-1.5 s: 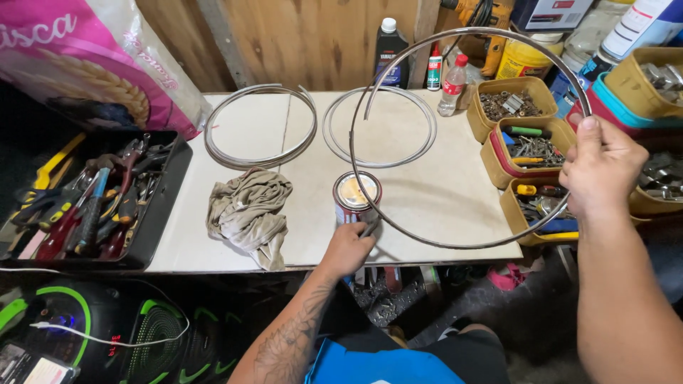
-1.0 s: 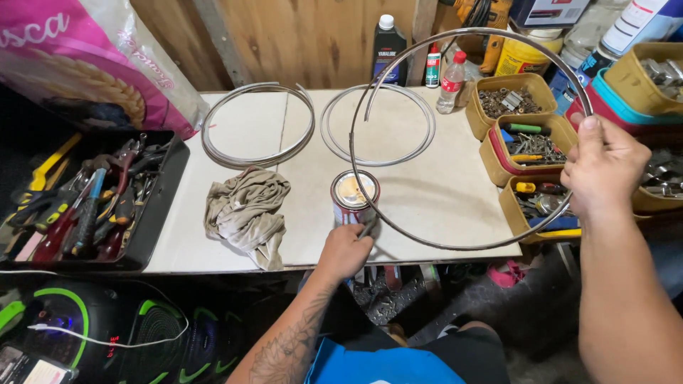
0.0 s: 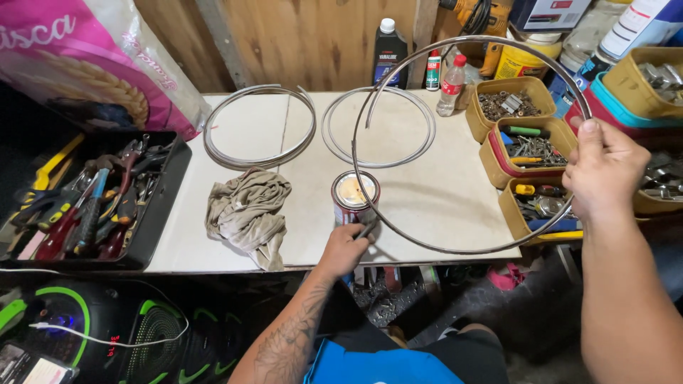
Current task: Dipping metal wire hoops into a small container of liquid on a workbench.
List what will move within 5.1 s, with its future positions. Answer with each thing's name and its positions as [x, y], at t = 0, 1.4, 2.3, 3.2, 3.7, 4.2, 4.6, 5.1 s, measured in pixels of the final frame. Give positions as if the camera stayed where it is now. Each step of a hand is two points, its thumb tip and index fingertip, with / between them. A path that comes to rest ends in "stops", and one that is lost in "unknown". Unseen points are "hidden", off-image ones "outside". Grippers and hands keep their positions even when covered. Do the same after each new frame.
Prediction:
coiled metal wire hoop: [473, 144] [473, 153] [465, 128] [462, 131] [464, 133] [466, 137] stops
small dark pliers: [365, 231] [365, 231] [380, 238] [373, 231] [373, 236] [371, 232] [365, 229] [363, 231]
left hand: [368, 241]/[376, 241] [378, 229]/[369, 251] [379, 250]/[391, 245] [374, 245]/[371, 256] [369, 247]/[383, 244] [369, 247]/[379, 248] [366, 239]/[369, 248] [365, 242]/[373, 245]
right hand: [588, 119]/[574, 119] [582, 113]/[569, 122] [581, 129]/[565, 129] [577, 129]/[563, 128] [575, 128]/[561, 129] [577, 127]/[563, 126] stops

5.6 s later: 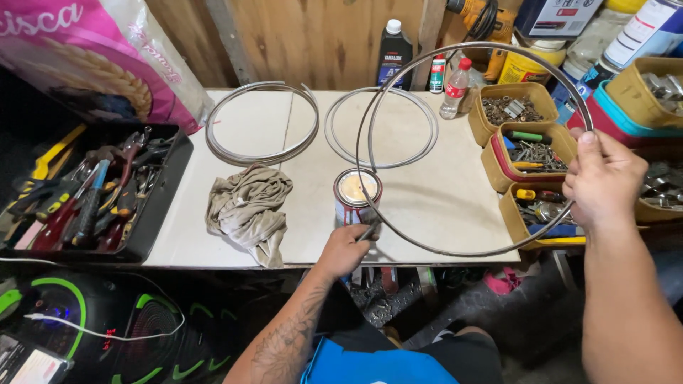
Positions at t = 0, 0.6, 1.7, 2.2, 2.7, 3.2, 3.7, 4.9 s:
coiled metal wire hoop: [474, 148] [474, 152] [494, 175] [518, 207] [496, 229] [495, 229] [487, 233] [464, 228]
small dark pliers: [367, 233] [368, 231] [349, 244] [308, 221] stops
left hand: [365, 243]/[378, 236] [370, 242]/[373, 243] [351, 253]/[352, 253] [364, 241]/[365, 235] [403, 222]/[402, 218] [391, 226]/[390, 217] [389, 233]/[386, 225] [369, 230]/[367, 223]
right hand: [584, 131]/[571, 129] [581, 130]/[571, 126] [602, 165]/[589, 163] [616, 220]/[602, 221] [597, 254]/[583, 250] [598, 259]/[582, 254] [585, 259]/[571, 255] [555, 240]/[547, 227]

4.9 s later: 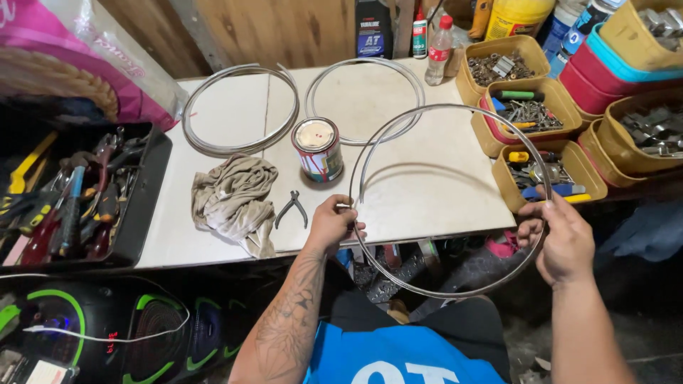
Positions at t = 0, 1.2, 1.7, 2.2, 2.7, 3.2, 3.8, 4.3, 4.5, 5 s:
coiled metal wire hoop: [450, 199] [432, 225] [401, 177] [401, 172] [424, 186] [424, 186] [423, 189] [422, 186] [424, 182] [411, 190]
small dark pliers: [292, 207] [292, 207] [292, 207] [292, 207] [292, 207] [292, 207] [292, 207] [292, 207] [292, 207] [285, 221]
left hand: [354, 212]/[352, 204] [333, 197]/[338, 200] [309, 177]/[319, 183] [331, 179]/[338, 176] [371, 217]/[358, 214] [456, 244]/[451, 239] [456, 242]/[456, 233] [455, 236]/[453, 232] [446, 237]/[448, 232] [327, 228]/[322, 215]
right hand: [546, 202]/[537, 189] [522, 221]/[517, 196] [496, 106]/[502, 76] [470, 253]/[464, 255] [474, 235]/[467, 230] [475, 238]/[462, 229] [465, 229]/[461, 216] [460, 230]/[458, 217] [458, 232]/[455, 219] [473, 233]/[472, 232]

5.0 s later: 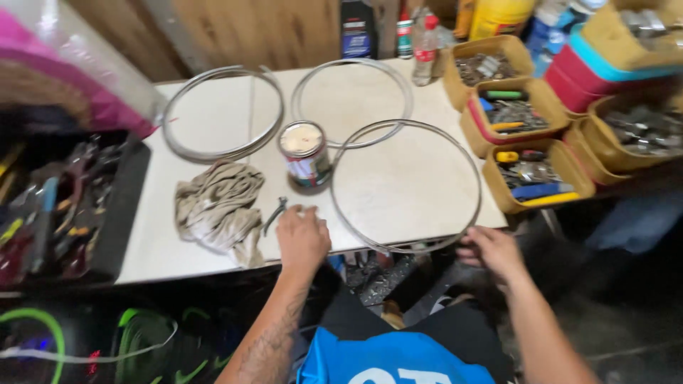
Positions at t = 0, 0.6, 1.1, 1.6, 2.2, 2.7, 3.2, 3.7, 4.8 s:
coiled metal wire hoop: [406, 186] [401, 185] [435, 152] [459, 153] [463, 157] [467, 164] [469, 166] [470, 171] [472, 171]
small dark pliers: [276, 214] [304, 236] [356, 273] [393, 262] [399, 251] [398, 250] [399, 257] [400, 254] [404, 259]
left hand: [320, 223]/[315, 209] [299, 233]/[307, 233] [367, 285]/[361, 288] [397, 280]/[405, 278] [405, 269]/[402, 270] [399, 265]/[404, 272] [400, 276]/[405, 277] [400, 270]/[403, 276] [403, 275]/[411, 277]
right hand: [468, 230]/[466, 229] [474, 189]/[482, 190] [519, 166]/[503, 167] [550, 192]/[534, 191] [553, 196]/[537, 195] [556, 203]/[541, 199] [557, 205]/[540, 201] [557, 208]/[540, 206] [555, 213]/[540, 210]

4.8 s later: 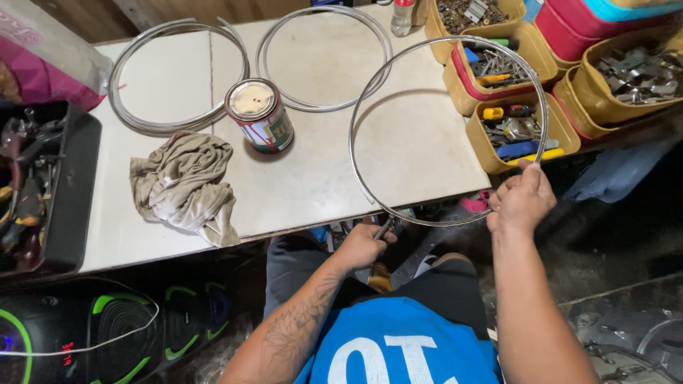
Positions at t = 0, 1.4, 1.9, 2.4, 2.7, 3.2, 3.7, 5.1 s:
small dark pliers: [383, 229] [391, 231] [391, 233] [393, 232] [392, 233] [399, 232] [397, 234] [403, 231]
left hand: [384, 245]/[393, 246] [392, 248]/[402, 246] [393, 254]/[405, 243] [395, 250]/[406, 248] [396, 250]/[409, 242] [403, 252]/[412, 247] [403, 254]/[412, 242] [407, 250]/[416, 250]

